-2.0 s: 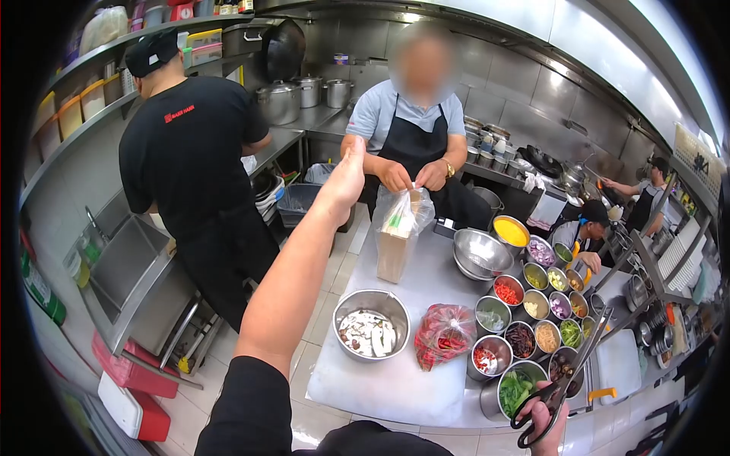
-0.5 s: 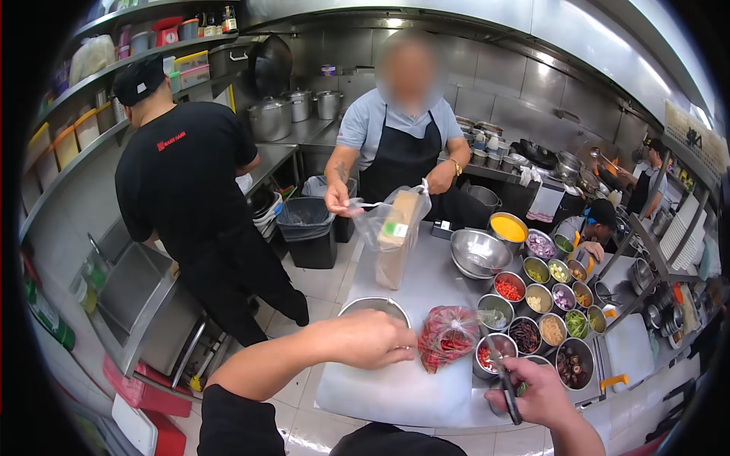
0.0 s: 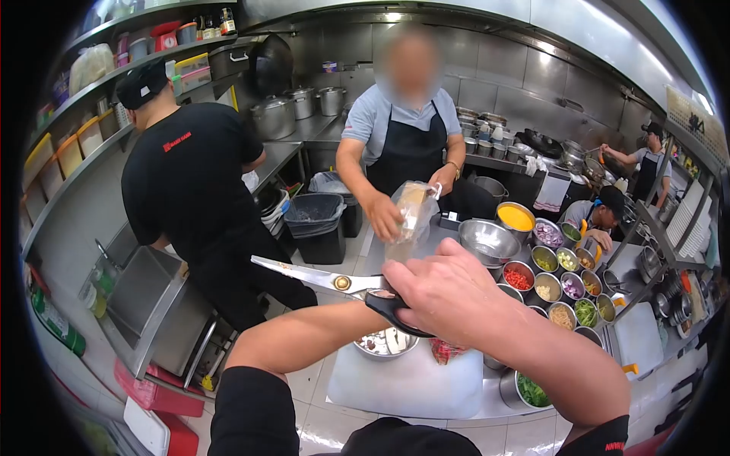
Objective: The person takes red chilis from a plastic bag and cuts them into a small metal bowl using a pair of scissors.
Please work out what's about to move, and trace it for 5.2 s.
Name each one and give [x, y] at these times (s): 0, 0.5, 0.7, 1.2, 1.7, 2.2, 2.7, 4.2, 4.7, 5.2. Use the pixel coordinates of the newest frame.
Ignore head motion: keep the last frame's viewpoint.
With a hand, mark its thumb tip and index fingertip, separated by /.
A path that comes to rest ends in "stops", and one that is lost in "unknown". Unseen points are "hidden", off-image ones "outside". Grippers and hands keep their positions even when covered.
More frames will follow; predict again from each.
black-handled kitchen scissors: [344, 283] [541, 310] [535, 317] [621, 343] [632, 341] [615, 342] [615, 342] [601, 365] [585, 342] [568, 348]
left hand: [442, 316]/[448, 308] [385, 283]/[374, 280] [416, 315]/[414, 308] [138, 253]/[158, 237] [126, 240]/[145, 241] [373, 342]/[404, 326] [220, 278]/[252, 270] [319, 134]/[323, 153] [314, 132]/[305, 139] [344, 197]/[342, 192]
right hand: [408, 309]/[406, 282] [571, 338]/[565, 307] [565, 345]/[559, 313] [612, 369]/[627, 342] [622, 356]/[638, 334] [604, 357]/[619, 328] [603, 361]/[619, 336] [588, 392]/[605, 364] [583, 377]/[598, 350] [567, 376]/[579, 353]

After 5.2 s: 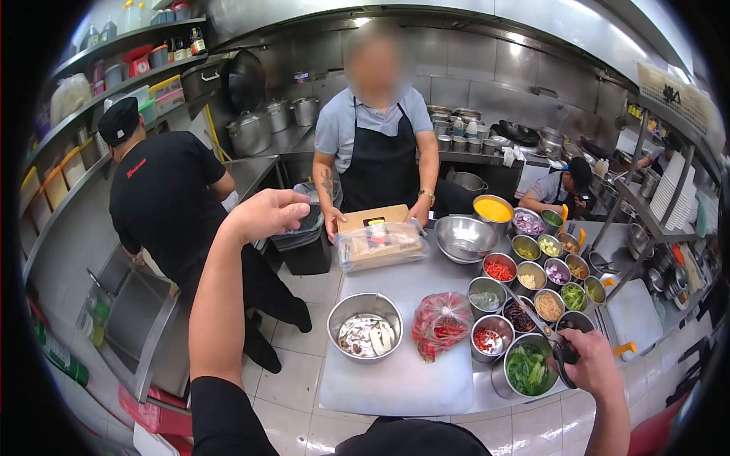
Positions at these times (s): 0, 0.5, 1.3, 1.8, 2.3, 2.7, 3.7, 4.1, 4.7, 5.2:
black-handled kitchen scissors: [550, 336] [541, 339] [537, 347] [469, 358] [454, 345] [398, 316] [516, 333] [546, 332] [525, 359] [531, 360]
left hand: [306, 207]/[307, 202] [415, 313]/[409, 301] [503, 374]/[498, 368] [524, 405]/[522, 398] [519, 401]/[517, 394] [510, 401]/[508, 396] [466, 342]/[467, 331] [447, 416]/[453, 402] [409, 348]/[412, 340] [443, 333]/[440, 333]
right hand: [552, 364]/[562, 339] [539, 372]/[552, 347] [512, 418]/[479, 375] [439, 431]/[412, 387] [420, 410]/[402, 371] [372, 374]/[361, 349] [476, 388]/[468, 355] [508, 376]/[508, 346] [496, 385]/[509, 366] [504, 394]/[514, 375]

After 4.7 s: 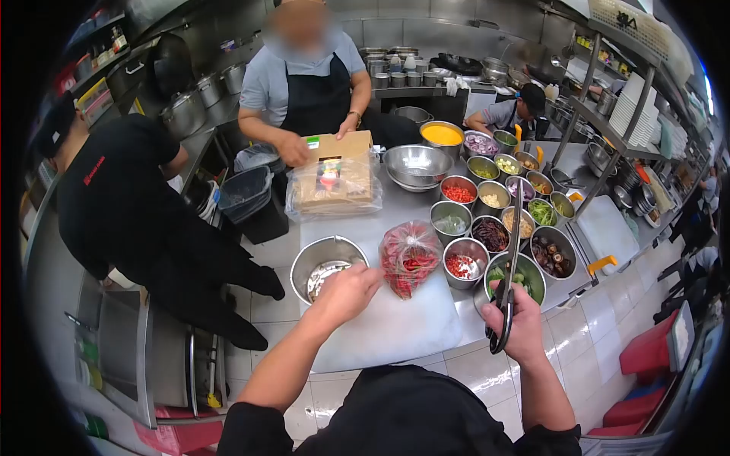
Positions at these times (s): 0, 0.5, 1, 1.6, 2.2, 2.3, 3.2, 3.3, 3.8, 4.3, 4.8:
black-handled kitchen scissors: [509, 277] [514, 278] [533, 288] [514, 285] [512, 285] [508, 284] [478, 289] [474, 287] [466, 290] stops
red chili pepper: hidden hidden hidden hidden [417, 267] [416, 267] [468, 252] [467, 253] [461, 256] stops
left hand: [380, 287]/[381, 278] [413, 265]/[410, 266] [421, 268]/[416, 266] [406, 261]/[405, 262] [408, 281]/[404, 281] [407, 282]/[402, 279] [456, 250]/[457, 252] [457, 251]/[457, 254] [454, 252]/[454, 257] [454, 251]/[454, 256] [458, 250]/[460, 255]
right hand: [484, 310]/[492, 288] [494, 319]/[500, 297] [515, 325]/[517, 307] [496, 321]/[498, 306] [492, 322]/[495, 306] [490, 323]/[493, 308] [472, 298]/[457, 297] [469, 298]/[454, 298] [455, 307]/[446, 305] [460, 306]/[448, 306] [461, 308]/[450, 307]

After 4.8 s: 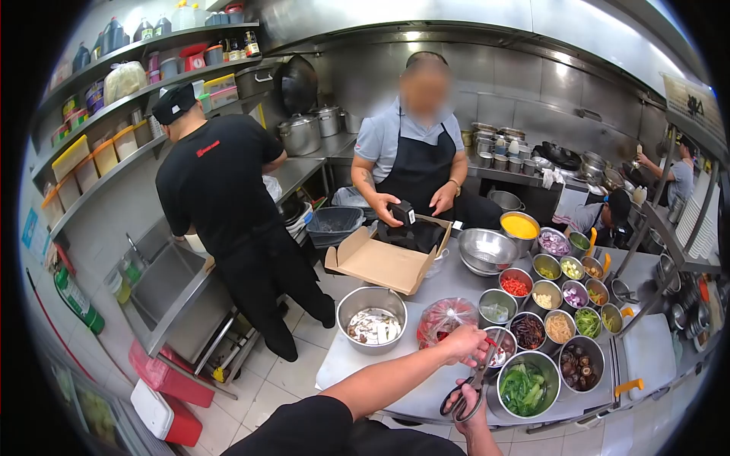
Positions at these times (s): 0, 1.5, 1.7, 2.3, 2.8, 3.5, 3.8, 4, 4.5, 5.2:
left hand: [486, 334]/[488, 340] [488, 343]/[488, 347] [487, 342]/[487, 347] [489, 342]/[486, 349] [491, 343]/[489, 348] [491, 346]/[492, 350] [493, 346]/[492, 350] [492, 346]/[491, 351] [494, 342]/[491, 350] [451, 327]/[451, 325]

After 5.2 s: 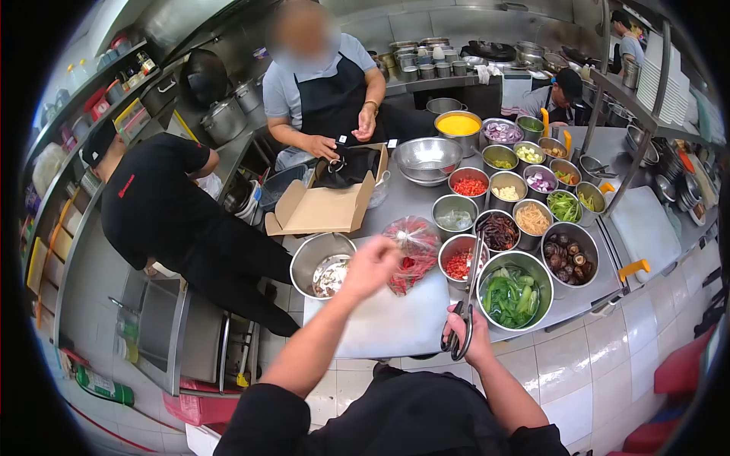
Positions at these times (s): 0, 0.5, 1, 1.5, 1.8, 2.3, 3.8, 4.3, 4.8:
black-handled kitchen scissors: [469, 296] [449, 295] [467, 304] [459, 300] stops
red chili pepper: hidden hidden hidden hidden hidden [408, 260] [452, 263] stops
left hand: [397, 252]/[397, 251] [393, 269]/[395, 266] [410, 271]/[407, 271] [401, 267]/[402, 262] [403, 268]/[403, 263] [398, 272]/[394, 271] [440, 254]/[451, 260] stops
right hand: [448, 316]/[450, 312] [431, 321]/[433, 312] [446, 329]/[447, 321] [439, 328]/[442, 320] [436, 331]/[439, 322] [438, 330]/[441, 320] [450, 316]/[439, 312] [444, 323]/[439, 318] [447, 319]/[439, 320]

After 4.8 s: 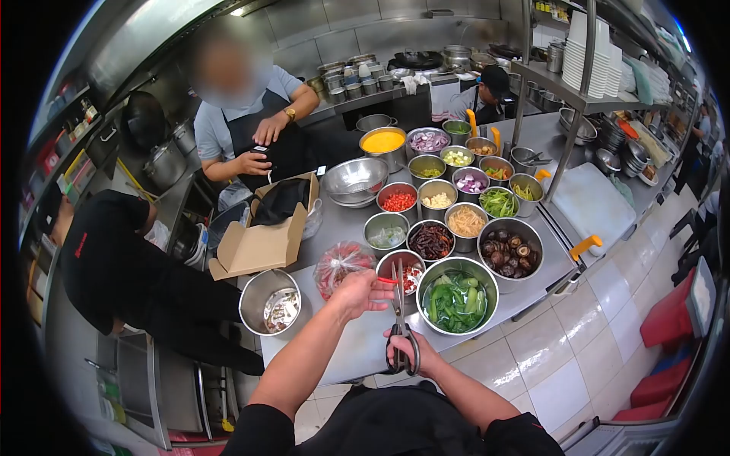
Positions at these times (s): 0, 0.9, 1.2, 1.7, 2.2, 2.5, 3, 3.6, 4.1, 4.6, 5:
black-handled kitchen scissors: [400, 315] [396, 315] [394, 316] [395, 314] [396, 312] [397, 310] [397, 310] [397, 312] [402, 307] [386, 308] [391, 320]
left hand: [376, 277]/[389, 279] [379, 274]/[384, 279] [379, 277]/[385, 282] [382, 279]/[387, 282] [387, 278]/[391, 281] [387, 276]/[392, 280] [389, 276]/[392, 281] [391, 274]/[393, 281] [377, 271]/[379, 279] [321, 297]/[326, 294] [350, 296]/[349, 293]
right hand: [392, 336]/[386, 337] [383, 334]/[383, 335] [382, 334]/[383, 338] [384, 333]/[383, 335] [387, 327]/[385, 333] [386, 328]/[387, 333] [387, 328]/[387, 333] [387, 329]/[390, 334] [389, 328]/[392, 329] [374, 337]/[378, 329] [381, 347]/[382, 339]

